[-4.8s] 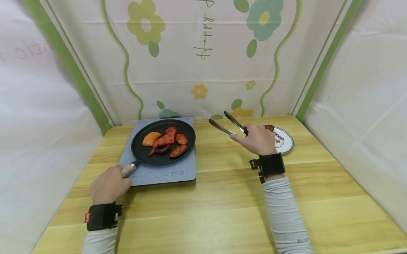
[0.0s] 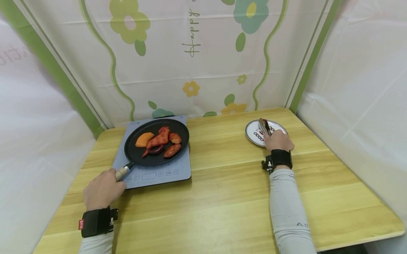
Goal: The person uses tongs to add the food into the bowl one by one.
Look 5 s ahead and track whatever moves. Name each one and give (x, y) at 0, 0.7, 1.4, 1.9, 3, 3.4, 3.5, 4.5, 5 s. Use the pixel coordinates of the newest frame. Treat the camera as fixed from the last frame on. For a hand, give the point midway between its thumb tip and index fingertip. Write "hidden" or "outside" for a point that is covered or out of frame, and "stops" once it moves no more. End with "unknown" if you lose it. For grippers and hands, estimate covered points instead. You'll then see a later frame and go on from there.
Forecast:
metal tongs with black grips: (268, 132) (264, 129) (259, 127) (257, 125) (248, 122) (245, 122) (244, 122) (234, 123) (229, 124)
small dark red meat piece: (263, 123) (260, 120) (255, 117) hidden hidden hidden hidden hidden hidden
right hand: (271, 137) (266, 135) (260, 133) (257, 130) (249, 129) (243, 127) (242, 127) (232, 127) (229, 129)

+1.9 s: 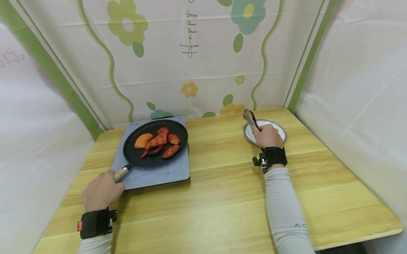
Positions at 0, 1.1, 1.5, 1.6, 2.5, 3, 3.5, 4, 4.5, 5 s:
metal tongs with black grips: (256, 125) (246, 122) (243, 122) (242, 122) (232, 123) (227, 124) (222, 127) (217, 130) (211, 132) (204, 136)
small dark red meat piece: hidden hidden hidden hidden hidden hidden hidden hidden (198, 122) (190, 126)
right hand: (255, 130) (247, 129) (242, 127) (240, 127) (231, 128) (227, 129) (222, 133) (217, 136) (213, 139) (204, 142)

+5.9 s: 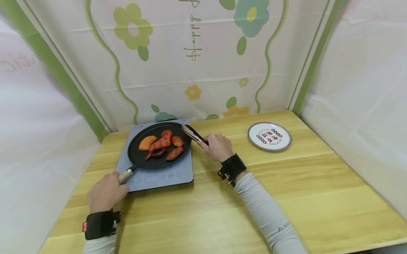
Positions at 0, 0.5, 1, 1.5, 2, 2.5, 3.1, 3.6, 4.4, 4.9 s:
metal tongs with black grips: (200, 139) (196, 139) (200, 136) (204, 138) (202, 138) (205, 139) (203, 136) (214, 129) (234, 121) (246, 122)
right hand: (202, 146) (199, 146) (202, 143) (206, 141) (204, 142) (209, 145) (206, 144) (218, 137) (236, 127) (247, 128)

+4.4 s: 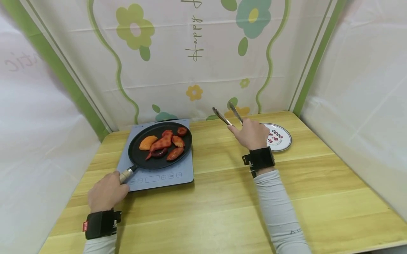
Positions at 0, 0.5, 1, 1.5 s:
metal tongs with black grips: (235, 121) (247, 123) (257, 126) hidden
right hand: (237, 128) (248, 129) (259, 134) unknown

